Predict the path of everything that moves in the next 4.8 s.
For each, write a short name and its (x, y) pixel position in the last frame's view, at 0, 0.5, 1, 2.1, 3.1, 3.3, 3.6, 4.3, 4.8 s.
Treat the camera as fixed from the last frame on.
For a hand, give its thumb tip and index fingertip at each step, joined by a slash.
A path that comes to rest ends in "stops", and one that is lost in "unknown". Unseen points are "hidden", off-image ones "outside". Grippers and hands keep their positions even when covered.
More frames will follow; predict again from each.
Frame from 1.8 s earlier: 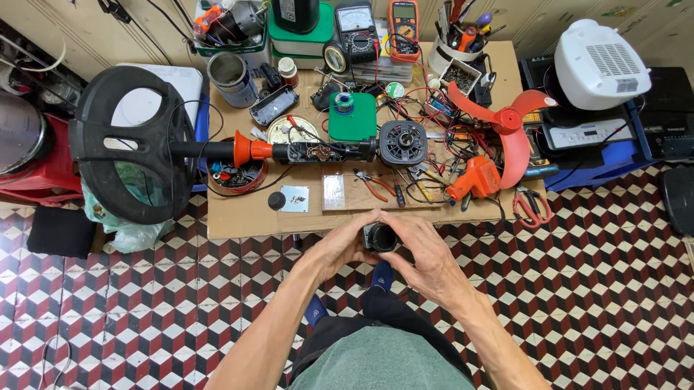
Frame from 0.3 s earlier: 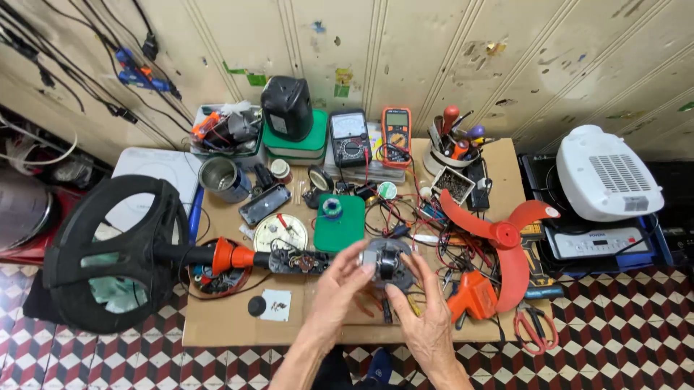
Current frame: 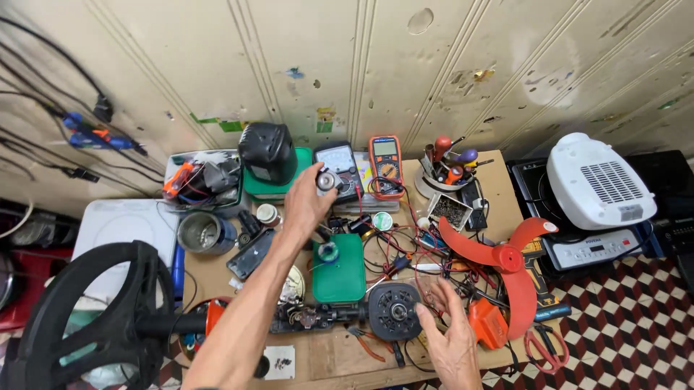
small silver and black motor: (326, 181) (335, 154) (330, 157) stops
black pedestal fan stand with orange collar: (215, 319) (215, 319) (215, 319) (215, 319) (212, 342) (192, 349) (192, 349) (135, 341) (160, 335)
white socket on black cable: hidden hidden hidden hidden (81, 290) (81, 290) (81, 290) (2, 334) outside
left hand: (334, 193)/(320, 164) (339, 161)/(331, 137) (311, 178)/(312, 166) (258, 383)/(256, 375) outside outside outside outside outside
right hand: (420, 309)/(443, 280) (445, 331)/(466, 315) (451, 318)/(463, 298) (365, 364)/(362, 352) outside/(168, 351) outside/(131, 360) (73, 380)/(87, 341) outside outside

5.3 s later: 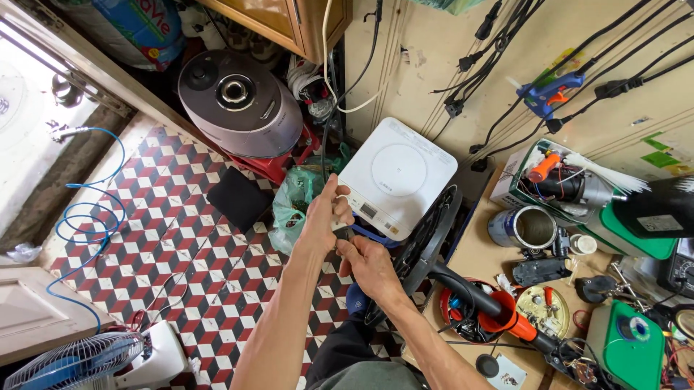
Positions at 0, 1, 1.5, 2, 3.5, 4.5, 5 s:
black power plug with cord: (343, 233) (362, 222) (381, 220) (457, 273) (511, 380) (505, 371) (500, 367)
white socket on black cable: (337, 213) (357, 206) (529, 252) stops
left hand: (333, 177)/(347, 195) (348, 175)/(358, 183) (341, 193)/(336, 187) (458, 285)/(466, 257) outside/(518, 367) (498, 358)/(507, 370) (489, 353)/(503, 363)
right hand: (341, 241)/(342, 260) (358, 231)/(357, 251) (375, 238)/(363, 244) (430, 302)/(428, 287) outside/(515, 379) (534, 384)/(529, 367) (528, 380)/(523, 364)

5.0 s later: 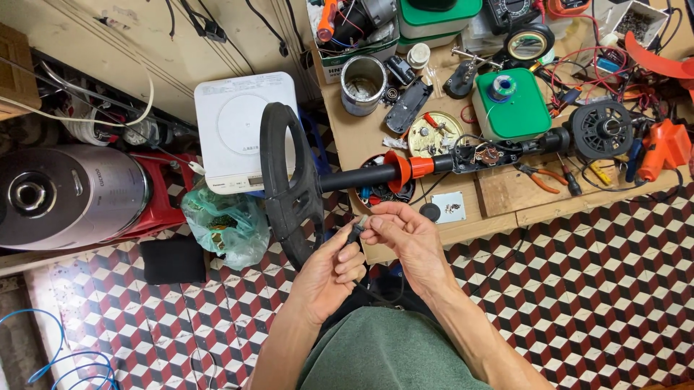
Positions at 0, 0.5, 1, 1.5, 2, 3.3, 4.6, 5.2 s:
black power plug with cord: (357, 230) (399, 222) (481, 193) (512, 186) (522, 187) (545, 152) (539, 153) (538, 153)
metal snips with loop handle: hidden hidden hidden hidden hidden (634, 139) (615, 140) (614, 142)
left hand: (343, 228)/(359, 223) (401, 229)/(401, 219) (485, 197)/(480, 192) (527, 183)/(514, 183) (536, 184)/(520, 184) (557, 155)/(542, 149) (551, 155)/(536, 150) (550, 155)/(535, 151)
right hand: (376, 221)/(372, 210) (416, 214)/(414, 205) (567, 211)/(556, 210) (576, 168)/(574, 163) (557, 170)/(556, 164) (578, 146)/(577, 140) (560, 147)/(565, 143) (559, 149)/(564, 144)

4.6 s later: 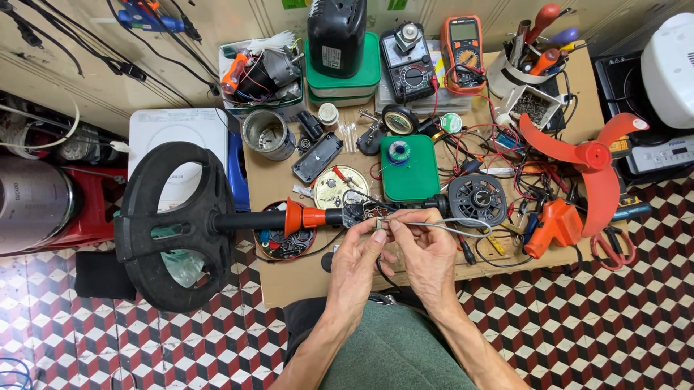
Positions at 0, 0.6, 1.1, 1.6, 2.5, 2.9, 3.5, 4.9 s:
black power plug with cord: (380, 227) (379, 227) (378, 227) (381, 227) (333, 251) (186, 313) hidden hidden
metal snips with loop handle: (445, 225) (443, 228) (441, 229) (443, 230) (432, 227) (402, 272) (490, 271) hidden
left hand: (381, 233)/(386, 222) (381, 233)/(385, 223) (382, 233)/(385, 223) (383, 234)/(385, 223) (340, 254)/(336, 245) (199, 312)/(188, 305) (336, 278)/(332, 257) (454, 197)/(444, 194)
right hand: (395, 225)/(401, 222) (393, 227)/(399, 223) (393, 230)/(398, 225) (394, 230)/(401, 226) (400, 241)/(400, 238) (395, 296)/(393, 303) (476, 283)/(471, 292) (505, 213)/(500, 204)

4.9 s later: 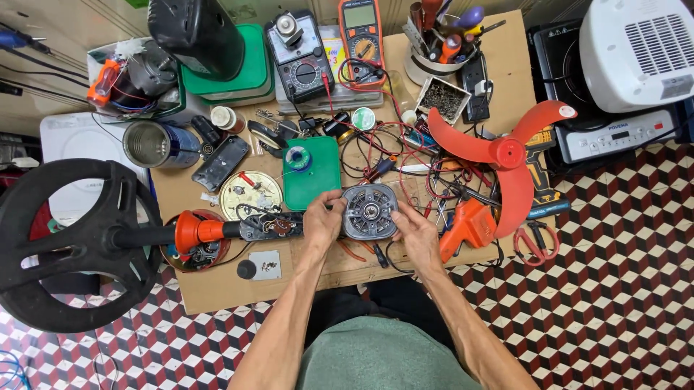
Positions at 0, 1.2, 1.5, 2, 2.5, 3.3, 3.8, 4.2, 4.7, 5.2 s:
dark grey vented motor cover: (370, 211) (368, 209) (368, 209) (369, 211) (370, 211) (368, 209) (365, 212) (363, 215) (357, 213) (355, 214)
left hand: (343, 199)/(338, 194) (348, 199)/(343, 194) (347, 200)/(344, 193) (346, 203)/(344, 195) (348, 202)/(344, 194) (324, 225)/(321, 194) (339, 234)/(331, 198) stops
right hand: (393, 215)/(395, 202) (395, 213)/(397, 201) (394, 213)/(394, 201) (393, 214)/(397, 202) (394, 214)/(396, 203) (393, 212)/(395, 202) (392, 213)/(395, 204) (390, 215)/(389, 202) (370, 251)/(375, 183) (370, 247)/(369, 183)

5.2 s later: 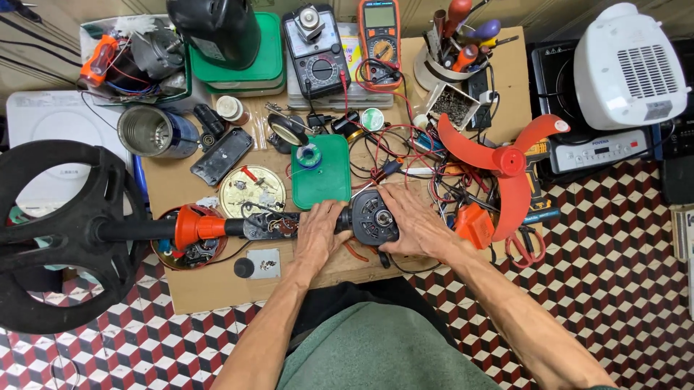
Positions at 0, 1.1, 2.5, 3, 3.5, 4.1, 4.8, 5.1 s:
black pedestal fan stand with orange collar: (196, 226) (194, 227) (190, 232) (195, 229) (197, 228) (199, 227) (176, 226) (189, 215)
dark grey vented motor cover: (375, 218) (374, 218) (487, 174) (476, 205) (484, 219) (466, 197) (396, 184) (364, 172)
left hand: (350, 236)/(343, 203) (348, 235)/(343, 202) (349, 233)/(340, 199) (348, 230)/(338, 193) (348, 229)/(334, 193) (350, 230)/(331, 194) (222, 223)/(222, 218) (183, 185)/(179, 182)
right hand: (382, 250)/(384, 186) (383, 249)/(377, 188) (497, 206)/(477, 150) (534, 205)/(456, 184) (547, 215)/(463, 191) (519, 196)/(455, 175) (423, 183)/(391, 168) (382, 168)/(359, 161)

